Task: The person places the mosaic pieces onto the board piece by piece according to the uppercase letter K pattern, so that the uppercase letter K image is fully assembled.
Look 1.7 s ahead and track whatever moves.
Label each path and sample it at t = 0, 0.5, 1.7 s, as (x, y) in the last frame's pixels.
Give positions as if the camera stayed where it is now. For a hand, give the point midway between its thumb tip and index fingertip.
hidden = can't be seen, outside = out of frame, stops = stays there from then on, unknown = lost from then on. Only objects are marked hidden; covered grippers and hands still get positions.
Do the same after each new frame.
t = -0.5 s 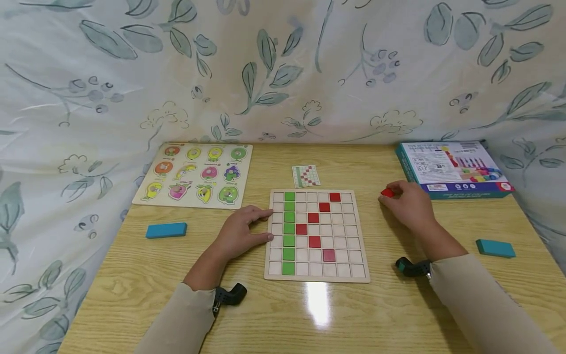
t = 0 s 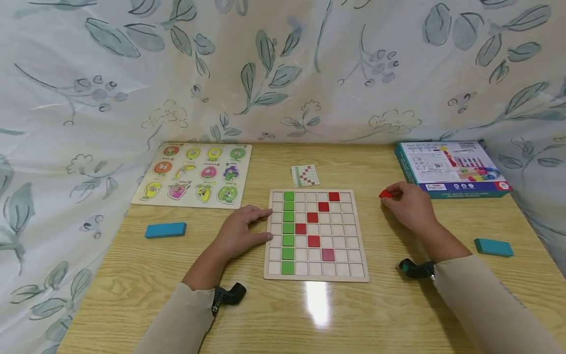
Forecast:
red square mosaic tile: (386, 195) (381, 202) (342, 265)
right hand: (389, 197) (384, 205) (344, 268)

